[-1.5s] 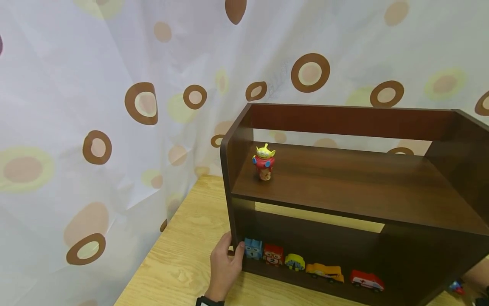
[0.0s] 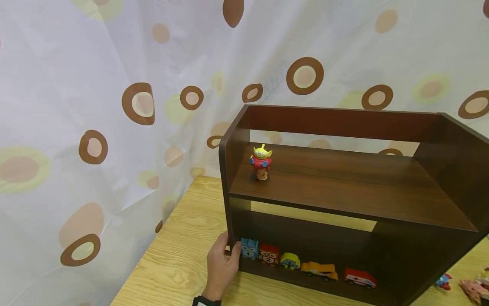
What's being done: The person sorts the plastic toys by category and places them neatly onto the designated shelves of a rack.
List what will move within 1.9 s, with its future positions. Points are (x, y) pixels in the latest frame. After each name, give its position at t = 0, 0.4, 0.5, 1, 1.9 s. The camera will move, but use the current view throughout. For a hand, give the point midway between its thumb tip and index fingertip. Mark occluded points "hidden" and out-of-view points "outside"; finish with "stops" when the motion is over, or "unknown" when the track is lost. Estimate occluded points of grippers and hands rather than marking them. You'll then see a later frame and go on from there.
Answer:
blue Stitch ice cream cone toy with sunglasses: hidden hidden (414, 176) (318, 165) (288, 162)

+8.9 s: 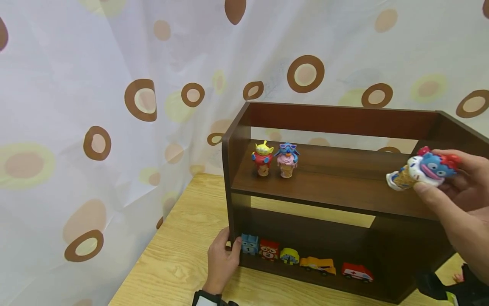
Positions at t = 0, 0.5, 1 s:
blue monster ice cream cone toy with red cherry: (422, 170) (354, 162) (318, 162)
right hand: (417, 167) (356, 161) (325, 156)

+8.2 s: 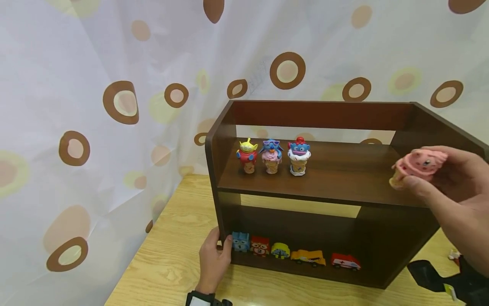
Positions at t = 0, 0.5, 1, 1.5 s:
pink pig ice cream cone toy: (417, 167) (352, 158) (332, 158) (330, 159)
right hand: (410, 164) (357, 154) (334, 154) (333, 153)

